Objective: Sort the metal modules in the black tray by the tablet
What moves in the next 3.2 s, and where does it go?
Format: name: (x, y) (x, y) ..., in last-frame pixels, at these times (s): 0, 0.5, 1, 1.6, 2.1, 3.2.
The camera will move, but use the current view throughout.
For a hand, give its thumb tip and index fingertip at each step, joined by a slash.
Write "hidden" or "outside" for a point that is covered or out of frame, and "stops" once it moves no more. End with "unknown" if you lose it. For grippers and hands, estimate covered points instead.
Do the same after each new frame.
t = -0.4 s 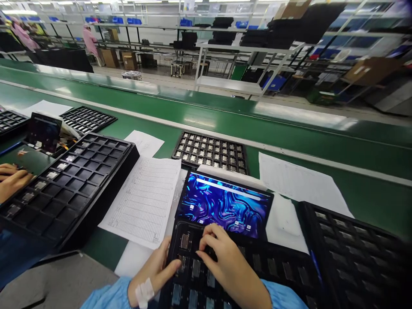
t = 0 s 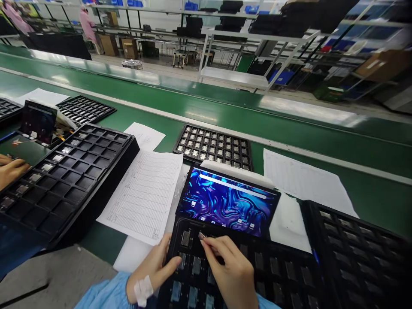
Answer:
right hand: (211, 243)/(204, 246) (205, 250)/(196, 239) (192, 241)/(188, 237) (196, 242)/(185, 232) (191, 250)/(188, 235) (199, 260)/(186, 240)

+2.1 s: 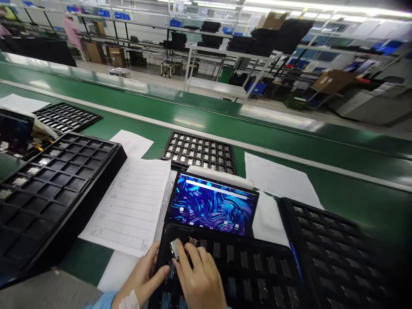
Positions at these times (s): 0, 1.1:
right hand: (181, 257)/(178, 242) (187, 266)/(174, 248)

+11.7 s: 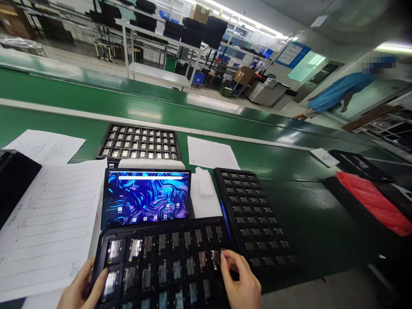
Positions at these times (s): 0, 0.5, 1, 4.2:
right hand: (223, 255)/(220, 254) (197, 265)/(193, 259) (199, 268)/(200, 275) (171, 272)/(163, 265)

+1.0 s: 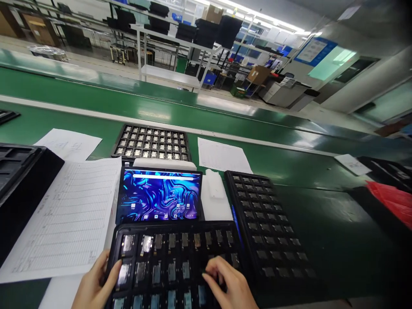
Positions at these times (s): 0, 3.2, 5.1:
left hand: (121, 261)/(120, 253) (150, 269)/(156, 262) (155, 296)/(153, 266)
right hand: (209, 270)/(209, 276) (180, 270)/(173, 263) (206, 293)/(204, 269)

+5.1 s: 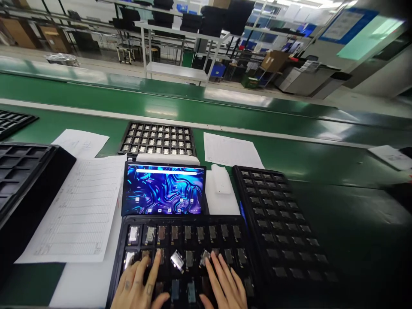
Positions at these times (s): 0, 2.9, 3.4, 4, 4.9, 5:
left hand: (157, 286)/(155, 258) (120, 276)/(119, 260) unknown
right hand: (208, 287)/(206, 263) (237, 296)/(231, 287) (252, 281)/(248, 283) (261, 280)/(256, 286) (264, 294)/(255, 285) (266, 290)/(256, 286)

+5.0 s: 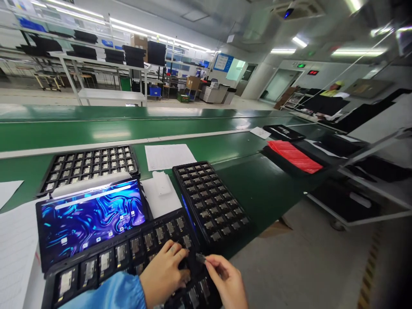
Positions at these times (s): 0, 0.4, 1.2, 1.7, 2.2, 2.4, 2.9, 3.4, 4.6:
small silver metal module: (201, 258) (196, 260) (193, 262) (195, 276) (194, 263) (188, 271) (185, 273) (183, 275) (183, 277)
left hand: (191, 288)/(187, 274) (192, 289)/(190, 267) (188, 290)/(185, 273) (202, 296)/(193, 270) (186, 301)/(191, 259) (157, 297)/(171, 272) outside outside outside
right hand: (205, 262)/(202, 263) (202, 272)/(198, 271) (203, 276)/(196, 264) (198, 283)/(194, 281) (198, 266)/(192, 269) (188, 263)/(179, 264) (190, 273)/(183, 270) (190, 283)/(183, 280) (185, 304)/(180, 306)

